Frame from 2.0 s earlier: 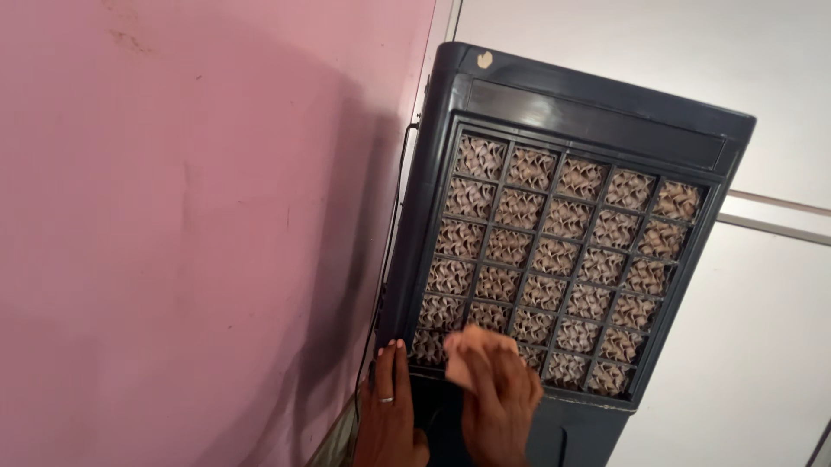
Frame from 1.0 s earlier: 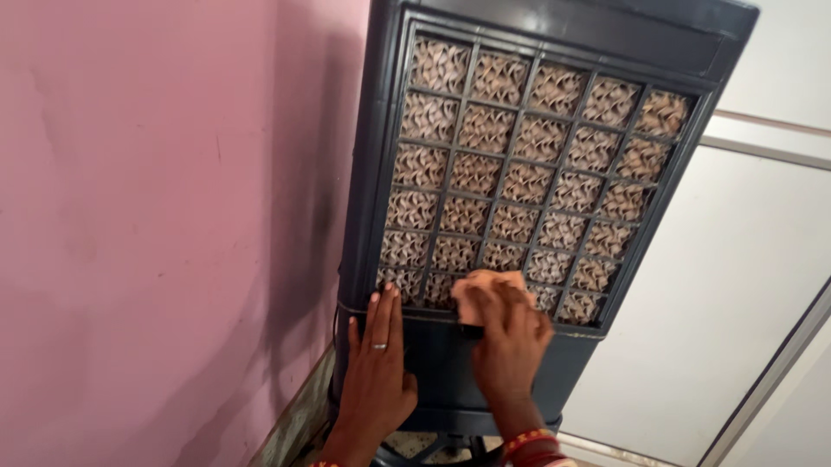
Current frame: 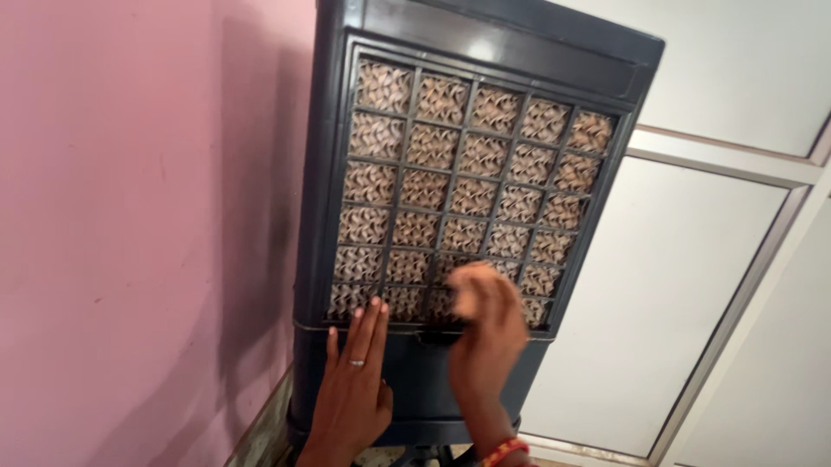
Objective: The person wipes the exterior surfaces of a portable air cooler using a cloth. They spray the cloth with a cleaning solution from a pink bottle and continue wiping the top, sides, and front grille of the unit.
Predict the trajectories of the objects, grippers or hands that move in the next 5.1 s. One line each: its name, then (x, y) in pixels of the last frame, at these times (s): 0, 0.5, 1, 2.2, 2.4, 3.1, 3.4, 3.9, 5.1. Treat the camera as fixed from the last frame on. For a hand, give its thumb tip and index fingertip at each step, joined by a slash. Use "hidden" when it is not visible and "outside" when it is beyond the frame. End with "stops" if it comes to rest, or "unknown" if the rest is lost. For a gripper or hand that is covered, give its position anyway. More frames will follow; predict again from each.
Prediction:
peach-orange cleaning cloth: (475, 287) (559, 314) (452, 320) (527, 356) (479, 356) (514, 356) (508, 395) (480, 357) (426, 378)
left hand: (378, 386)/(383, 304) (397, 396)/(401, 311) (392, 399)/(399, 318) (399, 403)/(404, 318) (396, 401)/(405, 318) (397, 396)/(407, 316) (396, 397)/(404, 317) (394, 392)/(403, 313) (386, 398)/(402, 317)
right hand: (476, 325)/(473, 281) (541, 342)/(558, 307) (460, 360)/(437, 317) (524, 378)/(526, 340) (488, 390)/(475, 349) (504, 385)/(507, 344) (491, 432)/(493, 388) (476, 386)/(476, 347) (438, 395)/(410, 368)

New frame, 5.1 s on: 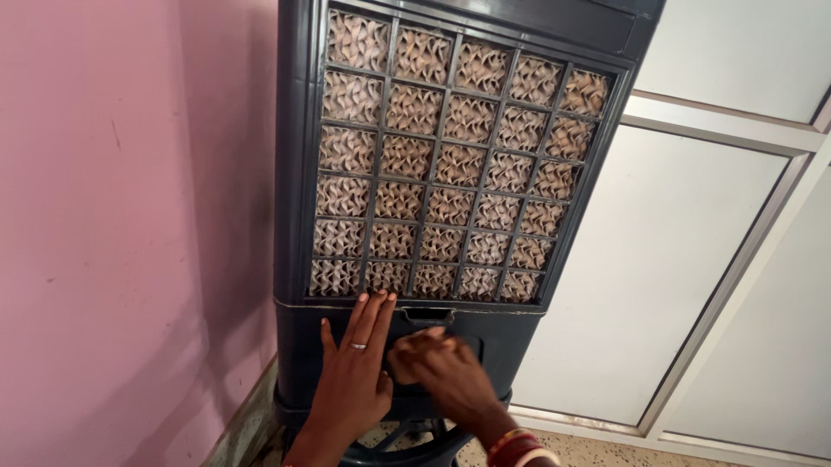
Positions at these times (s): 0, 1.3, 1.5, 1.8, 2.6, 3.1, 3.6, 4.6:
peach-orange cleaning cloth: (419, 353) (439, 377) (455, 351) (423, 352) (401, 346) hidden hidden (347, 392)
left hand: (378, 373)/(394, 292) (359, 364)/(386, 285) (343, 358)/(359, 278) (325, 369)/(345, 286) (302, 377)/(332, 288) (331, 337)/(330, 294) (296, 310)/(316, 285) (311, 337)/(318, 298)
right hand: (432, 369)/(404, 344) (452, 402)/(424, 379) (470, 385)/(451, 346) (435, 385)/(415, 347) (417, 377)/(389, 345) (287, 369)/(276, 332) (318, 354)/(299, 321) (355, 432)/(316, 413)

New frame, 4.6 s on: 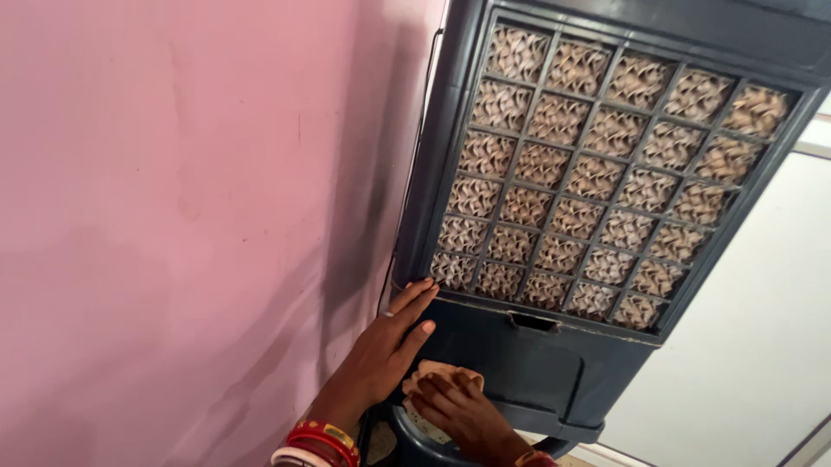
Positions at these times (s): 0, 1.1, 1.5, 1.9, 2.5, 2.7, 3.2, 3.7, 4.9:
peach-orange cleaning cloth: (439, 383) (513, 368) (464, 383) (533, 404) (493, 405) (442, 391) (490, 404) (508, 430) (401, 350)
left hand: (430, 324)/(435, 289) (417, 364)/(441, 286) (418, 352)/(438, 286) (415, 355)/(441, 284) (420, 356)/(437, 283) (414, 355)/(433, 278) (412, 352)/(442, 282) (387, 355)/(372, 277) (376, 305)/(370, 292)
right hand: (442, 422)/(410, 395) (525, 392)/(511, 351) (459, 407)/(433, 374) (547, 430)/(513, 395) (496, 425)/(478, 395) (439, 415)/(422, 387) (504, 438)/(460, 418) outside/(481, 443) (404, 389)/(388, 371)

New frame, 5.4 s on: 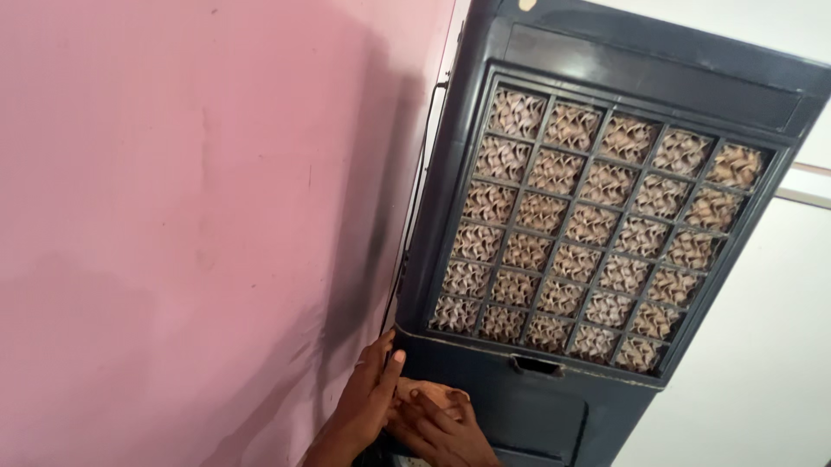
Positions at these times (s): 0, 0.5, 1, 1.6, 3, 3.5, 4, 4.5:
peach-orange cleaning cloth: (428, 398) (434, 338) (509, 356) (597, 367) (594, 453) (612, 417) (626, 387) (605, 448)
left hand: (399, 353)/(391, 334) (394, 351)/(388, 329) (467, 377)/(448, 333) (532, 410)/(528, 355) (519, 427)/(548, 361) (521, 429)/(546, 361) (518, 428)/(541, 363) (521, 432)/(543, 356)
right hand: (414, 434)/(392, 410) (426, 383)/(404, 345) (519, 389)/(491, 348) (602, 395)/(594, 359) (599, 439)/(614, 443) (611, 424)/(639, 410) (623, 393)/(660, 382) (607, 450)/(619, 446)

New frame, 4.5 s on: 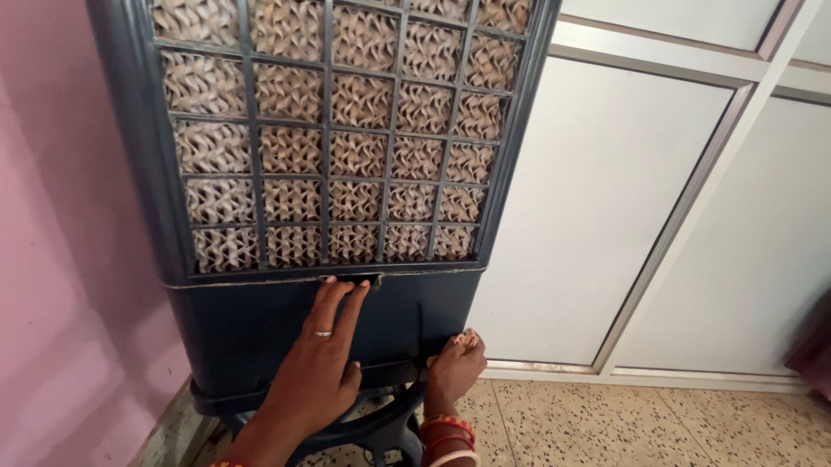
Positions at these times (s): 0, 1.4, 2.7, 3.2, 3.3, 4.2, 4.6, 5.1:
peach-orange cleaning cloth: (461, 344) (314, 368) (319, 341) (400, 330) (387, 332) (311, 361) (310, 346) (408, 332)
left hand: (351, 364)/(367, 278) (278, 392)/(307, 299) (250, 398)/(283, 307) (245, 397)/(280, 306) (245, 395)/(278, 306) (233, 401)/(269, 310) (252, 395)/(287, 303) (286, 390)/(319, 298)
right hand: (462, 345)/(474, 338) (273, 417)/(278, 369) (344, 364)/(307, 329) (415, 352)/(388, 316) (399, 356)/(369, 320) (302, 399)/(269, 370) (316, 368)/(284, 340) (424, 357)/(402, 316)

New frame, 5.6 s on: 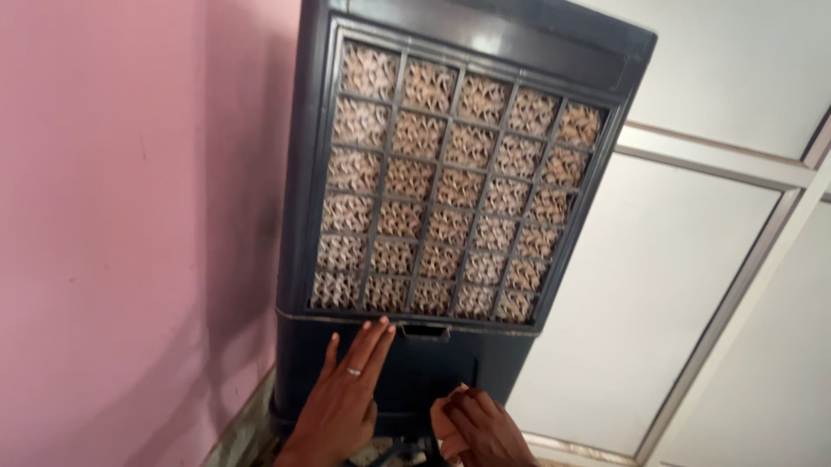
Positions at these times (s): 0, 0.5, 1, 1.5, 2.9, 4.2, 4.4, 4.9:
peach-orange cleaning cloth: (451, 420) (406, 332) (441, 342) (441, 342) (534, 349) (484, 247) (463, 100) (374, 221)
left hand: (365, 400)/(393, 325) (364, 388)/(382, 310) (367, 385)/(378, 304) (366, 385)/(379, 305) (372, 386)/(384, 308) (331, 289)/(326, 231) (328, 276)/(331, 244) (335, 272)/(331, 246)
right hand: (459, 447)/(447, 406) (420, 365)/(404, 317) (435, 366)/(439, 325) (447, 366)/(447, 333) (515, 353)/(546, 340) (482, 265)/(515, 223) (458, 134)/(492, 58) (383, 248)/(339, 212)

